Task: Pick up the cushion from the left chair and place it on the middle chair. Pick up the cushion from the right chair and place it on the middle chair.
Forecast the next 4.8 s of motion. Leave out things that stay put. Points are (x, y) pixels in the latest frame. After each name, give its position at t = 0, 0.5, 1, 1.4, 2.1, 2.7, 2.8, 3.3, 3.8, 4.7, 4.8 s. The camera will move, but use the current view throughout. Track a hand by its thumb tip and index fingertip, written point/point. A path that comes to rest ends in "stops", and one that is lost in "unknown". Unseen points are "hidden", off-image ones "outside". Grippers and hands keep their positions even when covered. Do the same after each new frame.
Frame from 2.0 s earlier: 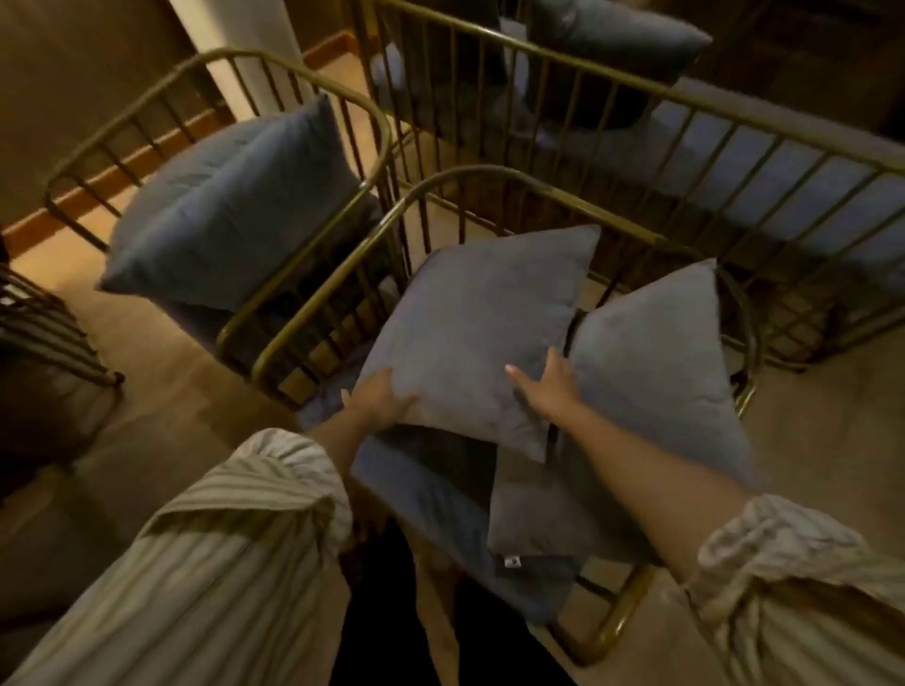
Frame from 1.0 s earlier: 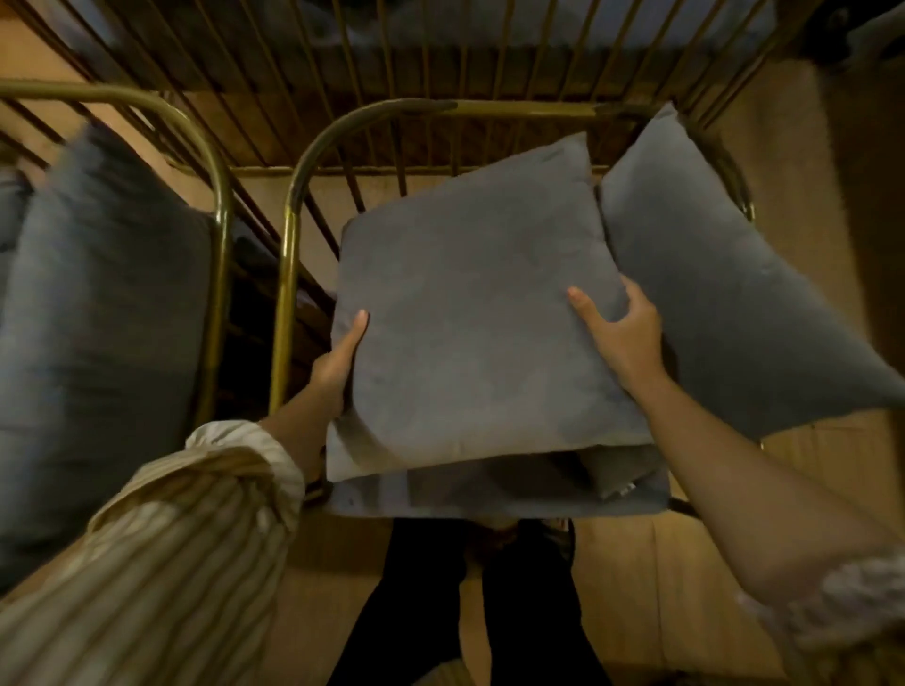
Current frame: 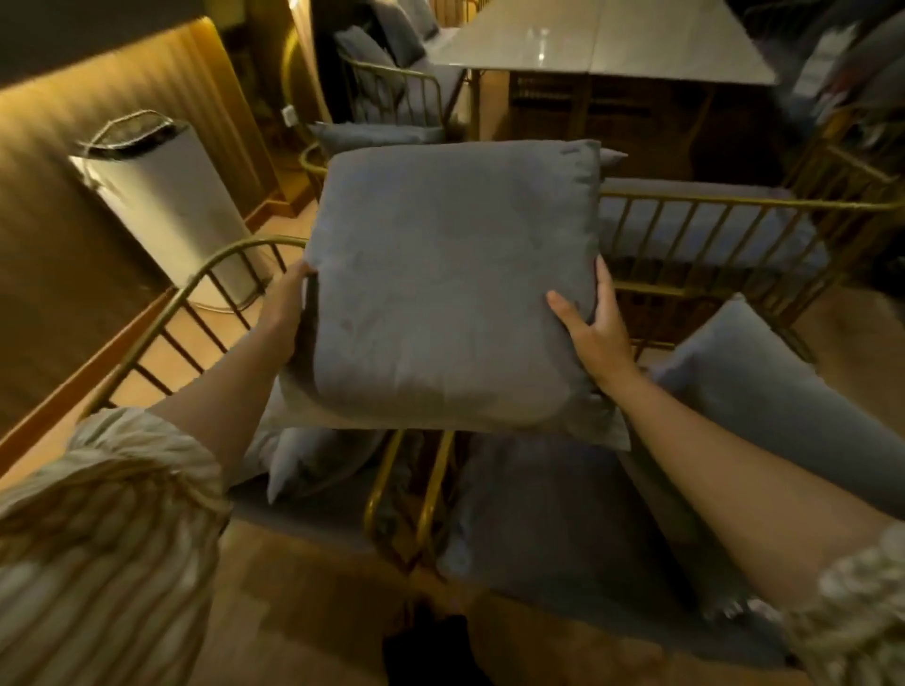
grey square cushion: (452, 287) (259, 304) (276, 332) (290, 319) stops
grey square cushion with stains: (771, 424) (771, 424) (771, 424) (771, 424) (771, 430) (763, 435) (766, 440) (652, 457) (614, 500) (602, 511) (602, 511)
left hand: (317, 257)/(330, 285) (171, 288)/(160, 318) (268, 315)/(233, 313) (469, 292)/(463, 273) (653, 442)/(635, 452) (661, 450)/(669, 483) (659, 447)/(683, 467) (583, 408)/(555, 442) (592, 492)/(523, 477) (370, 354)/(347, 329) (320, 350)/(298, 327)
right hand: (549, 294)/(597, 257) (311, 280)/(375, 262) (336, 296)/(374, 282) (588, 368)/(580, 395) (837, 434)/(877, 435) (833, 424)/(868, 436) (839, 424)/(868, 438) (752, 480)/(767, 484) (711, 567)/(725, 563) (510, 345)/(508, 323) (463, 327)/(463, 309)

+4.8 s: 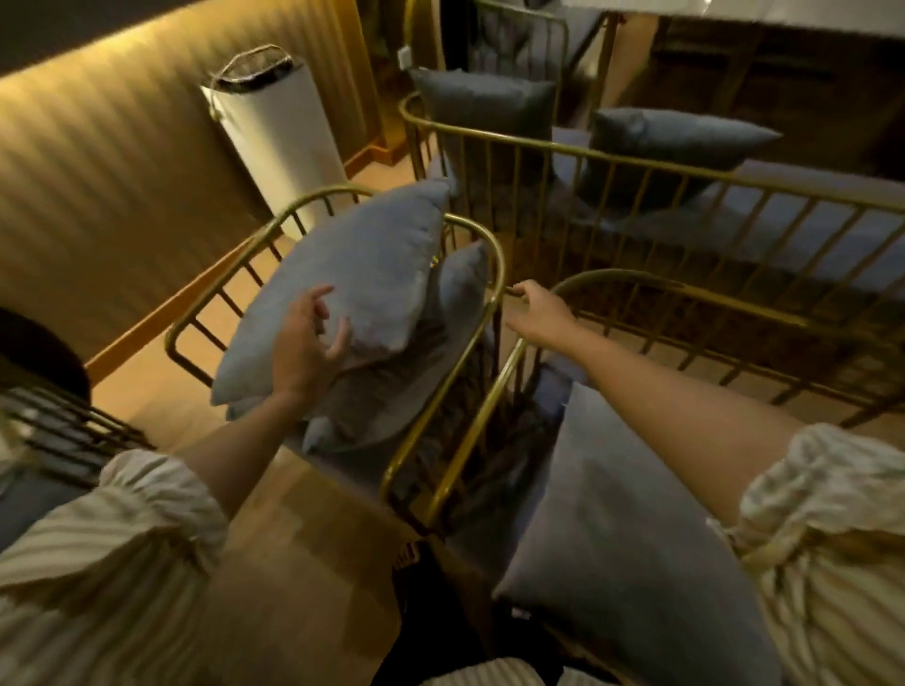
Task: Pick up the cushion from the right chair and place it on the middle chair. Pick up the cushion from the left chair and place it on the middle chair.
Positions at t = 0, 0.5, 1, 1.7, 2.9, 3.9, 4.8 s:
grey square cushion: (346, 290) (348, 298) (362, 303) (549, 213) (716, 340) (753, 315) (753, 315)
grey square cushion: (254, 413) (254, 413) (254, 413) (254, 413) (254, 413) (254, 413) (322, 348)
left hand: (348, 318)/(331, 290) (253, 299)/(245, 322) (264, 259)/(280, 294) (423, 97)/(437, 154) (671, 283)/(627, 284) (298, 352)/(294, 352) (262, 328)/(257, 354)
right hand: (505, 318)/(512, 297) (395, 220)/(439, 240) (380, 207)/(430, 220) (664, 134)/(704, 157) (849, 328)/(881, 352) (471, 265)/(483, 257) (322, 300)/(385, 300)

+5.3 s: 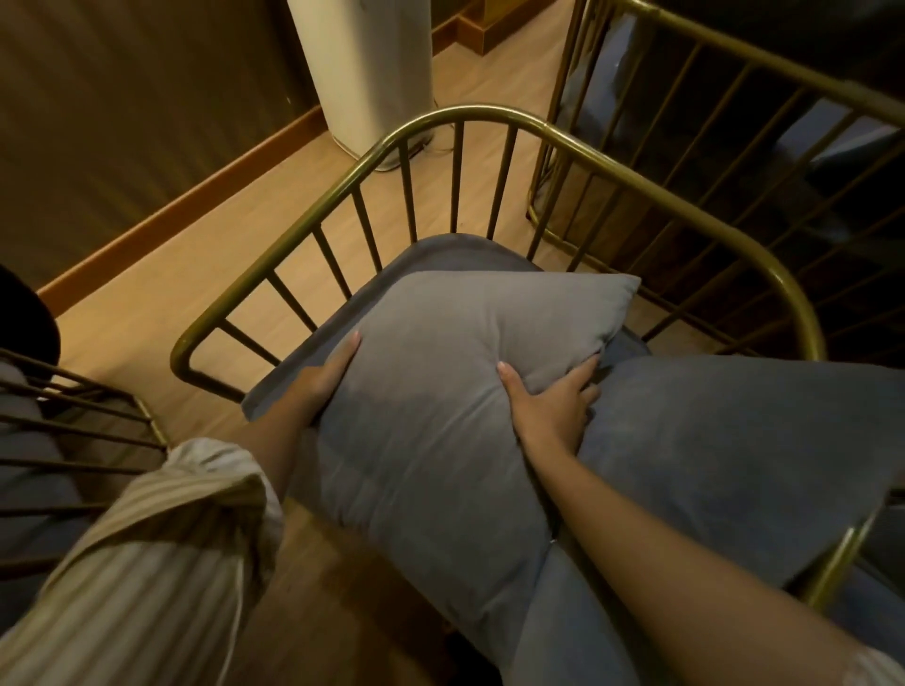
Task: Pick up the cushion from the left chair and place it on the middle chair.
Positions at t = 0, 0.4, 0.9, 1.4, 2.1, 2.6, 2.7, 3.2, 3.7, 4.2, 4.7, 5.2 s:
grey square cushion: (445, 417) (446, 355) (613, 403) outside outside outside outside outside outside hidden hidden hidden
grey square cushion with dark zipper: (714, 488) (714, 488) (714, 488) (714, 488) (714, 488) (714, 488) (714, 488) (688, 481) (506, 339) (460, 338) (460, 399) (460, 422)
left hand: (356, 328)/(342, 362) (295, 239)/(288, 288) (567, 220)/(446, 237) outside outside outside outside (619, 628)/(622, 489) (466, 302)/(422, 277) (395, 305)/(360, 301) (386, 354)/(372, 336) (372, 416)/(345, 384)
right hand: (500, 362)/(599, 353) (570, 350)/(686, 337) outside unknown

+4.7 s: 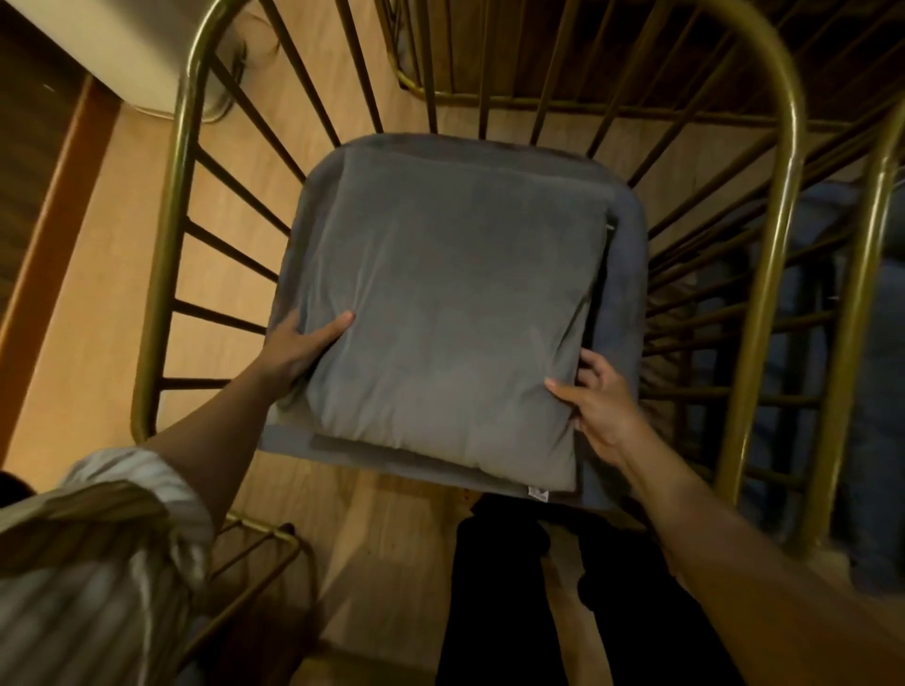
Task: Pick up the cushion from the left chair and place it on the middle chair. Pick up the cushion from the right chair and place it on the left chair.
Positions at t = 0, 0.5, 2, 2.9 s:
grey square cushion: hidden hidden outside (791, 247)
grey square cushion with dark zipper: (452, 318) (464, 340) (825, 420) (825, 420)
left hand: (353, 318)/(327, 307) (377, 383)/(331, 367) outside outside
right hand: (545, 386)/(568, 356) (548, 418)/(569, 392) outside outside

